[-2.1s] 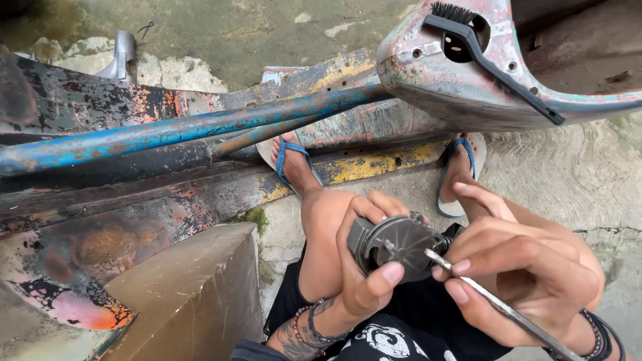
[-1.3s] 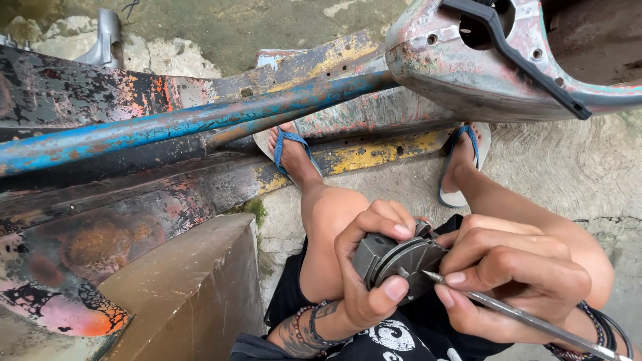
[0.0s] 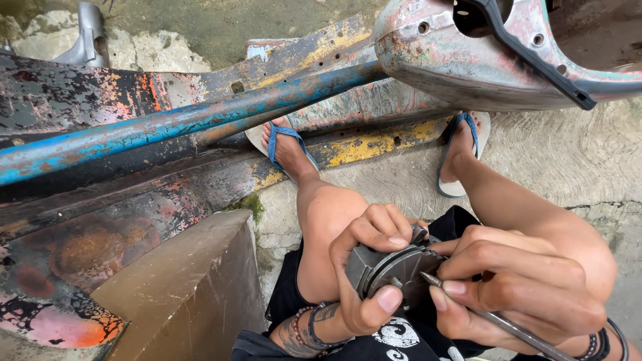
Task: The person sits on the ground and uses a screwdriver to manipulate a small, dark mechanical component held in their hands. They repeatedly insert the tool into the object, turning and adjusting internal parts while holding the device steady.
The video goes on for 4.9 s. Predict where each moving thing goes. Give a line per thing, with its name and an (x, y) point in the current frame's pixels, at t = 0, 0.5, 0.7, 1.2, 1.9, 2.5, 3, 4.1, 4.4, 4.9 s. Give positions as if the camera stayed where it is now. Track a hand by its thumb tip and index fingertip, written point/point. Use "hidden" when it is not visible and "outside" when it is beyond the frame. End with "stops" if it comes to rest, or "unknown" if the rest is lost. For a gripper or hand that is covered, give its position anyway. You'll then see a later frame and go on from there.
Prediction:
metal screwdriver shaft: (510, 328) (511, 311) (512, 333) (502, 327) (499, 334) (502, 326) (501, 334) (506, 326) (509, 334) (536, 335)
left hand: (393, 290)/(397, 251) (397, 293)/(395, 254) (392, 294)/(392, 254) (389, 291)/(390, 254) (390, 299)/(390, 259) (395, 296)/(392, 258) (392, 295)/(391, 258) (396, 292)/(391, 255) (395, 292)/(394, 256) (388, 279)/(389, 240)
right hand: (426, 293)/(465, 299) (437, 273)/(479, 285) (431, 306)/(467, 303) (424, 297)/(459, 299) (423, 311)/(457, 308) (426, 289)/(472, 300) (424, 308)/(461, 308) (427, 286)/(477, 297) (430, 288)/(478, 303) (432, 267)/(477, 290)

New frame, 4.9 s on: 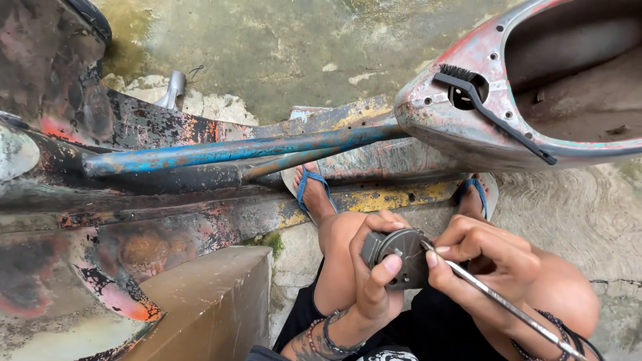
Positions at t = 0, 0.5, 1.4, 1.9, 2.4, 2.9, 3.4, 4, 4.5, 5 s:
metal screwdriver shaft: (504, 303) (502, 300) (503, 305) (502, 306) (504, 305) (505, 306) (504, 303) (506, 306) (489, 308) (491, 312)
left hand: (395, 258)/(397, 237) (392, 262)/(391, 235) (393, 264)/(392, 241) (391, 267)/(392, 241) (390, 267)/(395, 241) (392, 265)/(398, 242) (394, 269)/(402, 238) (393, 270)/(404, 239) (394, 277)/(404, 240) (405, 266)/(406, 237)
right hand: (427, 252)/(462, 272) (422, 251)/(453, 266) (421, 258)/(449, 267) (421, 259)/(447, 268) (423, 263)/(448, 268) (425, 266)/(450, 271) (428, 264)/(451, 269) (428, 268)/(450, 269) (440, 301)/(446, 288) (436, 293)/(449, 291)

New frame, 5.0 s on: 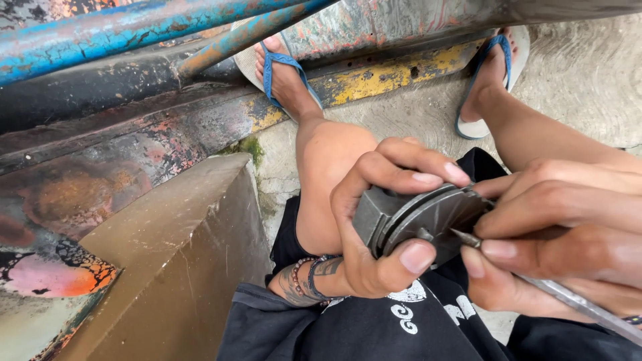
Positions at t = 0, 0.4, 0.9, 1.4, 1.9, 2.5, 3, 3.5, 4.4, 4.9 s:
dark metal mechanical component: (421, 223) (428, 216) (428, 219) (429, 222) (426, 222) (422, 220) (425, 222) (431, 223) (432, 224) (434, 228)
metal screwdriver shaft: (562, 292) (592, 292) (589, 294) (593, 297) (623, 303) (623, 304) (628, 306) (624, 314) (617, 307) (619, 316)
left hand: (429, 249)/(429, 186) (427, 239)/(424, 184) (432, 240)/(427, 184) (433, 242)/(427, 189) (427, 240)/(424, 179) (425, 236)/(421, 177) (428, 240)/(425, 180) (433, 235)/(431, 181) (438, 238)/(436, 184) (439, 246)/(434, 192)
right hand: (466, 252)/(489, 252) (460, 248)/(509, 247) (464, 236)/(517, 249) (466, 252)/(516, 250) (469, 251)/(511, 245) (473, 231)/(525, 239) (471, 232)/(521, 240) (475, 248)/(517, 245) (472, 235)/(524, 248) (476, 274)/(523, 257)

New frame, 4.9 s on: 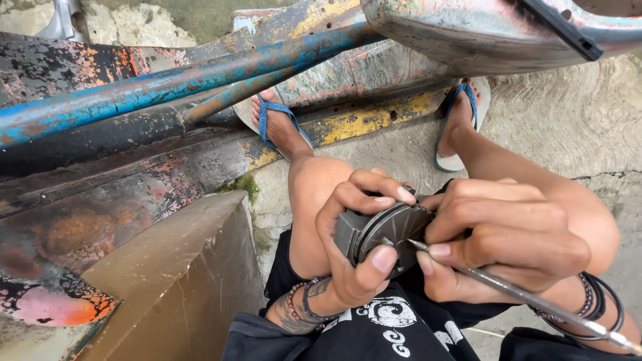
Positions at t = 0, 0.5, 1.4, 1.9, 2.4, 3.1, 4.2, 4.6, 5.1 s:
metal screwdriver shaft: (524, 295) (530, 286) (528, 294) (534, 289) (535, 283) (523, 294) (494, 283) (494, 283) (500, 290)
right hand: (421, 271)/(459, 257) (423, 229)/(472, 241) (424, 244)/(468, 250) (429, 229)/(469, 242) (432, 223)/(476, 237) (416, 256)/(457, 254) (426, 256)/(437, 234) (426, 257)/(428, 250) (427, 261)/(427, 257)

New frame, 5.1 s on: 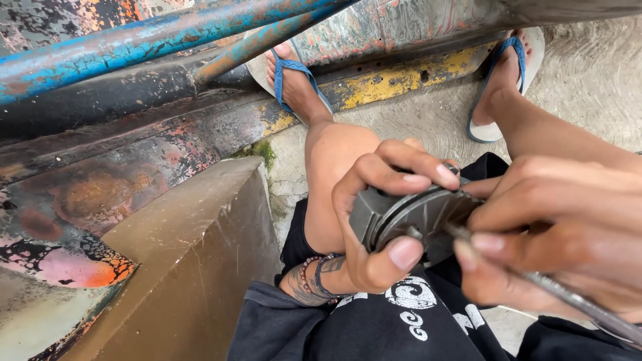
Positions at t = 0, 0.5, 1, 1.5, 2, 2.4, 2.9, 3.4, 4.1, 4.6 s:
metal screwdriver shaft: (558, 290) (556, 305) (561, 299) (582, 289) (596, 281) (581, 304) (584, 292) (596, 292) stops
left hand: (416, 245)/(417, 190) (412, 252)/(416, 199) (415, 244)/(418, 193) (421, 239)/(420, 189) (427, 234)/(425, 185) (419, 247)/(420, 197) stops
right hand: (466, 248)/(465, 242) (442, 268)/(498, 273) (460, 256)/(489, 260) (483, 239)/(494, 238) (483, 225)/(519, 237) (458, 262)/(497, 255) (472, 256)/(501, 250) (473, 224)/(527, 238) (465, 246)/(506, 252) (461, 253)/(506, 251)

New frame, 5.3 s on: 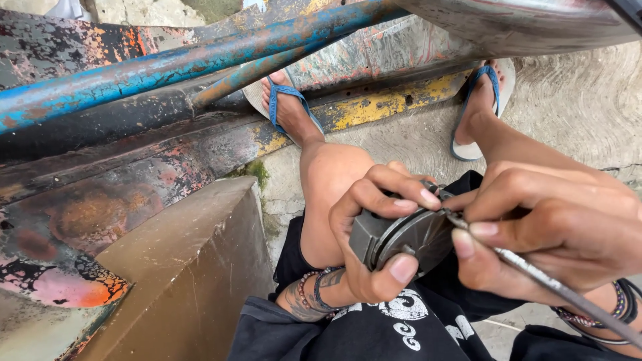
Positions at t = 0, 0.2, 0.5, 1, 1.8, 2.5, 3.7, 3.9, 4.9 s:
dark metal mechanical component: (403, 237) (404, 236) (403, 235) (403, 234) (402, 231) (403, 238) (397, 241) (399, 238) (419, 237)
metal screwdriver shaft: (554, 285) (555, 288) (553, 287) (551, 288) (544, 294) (544, 288) (530, 304) (537, 295) hidden
left hand: (410, 257)/(409, 211) (413, 255)/(409, 211) (410, 254)/(408, 209) (410, 252)/(409, 209) (406, 251)/(407, 207) (411, 261)/(407, 217) (403, 262)/(403, 217) (410, 258)/(405, 215) (382, 244)/(394, 196)
right hand: (463, 245)/(487, 247) (453, 240)/(492, 247) (456, 242)/(481, 244) (458, 250)/(488, 255) (440, 263)/(478, 259) (438, 267)/(487, 265) (438, 283)/(472, 272) (439, 272)/(476, 265) (600, 160)/(609, 181)

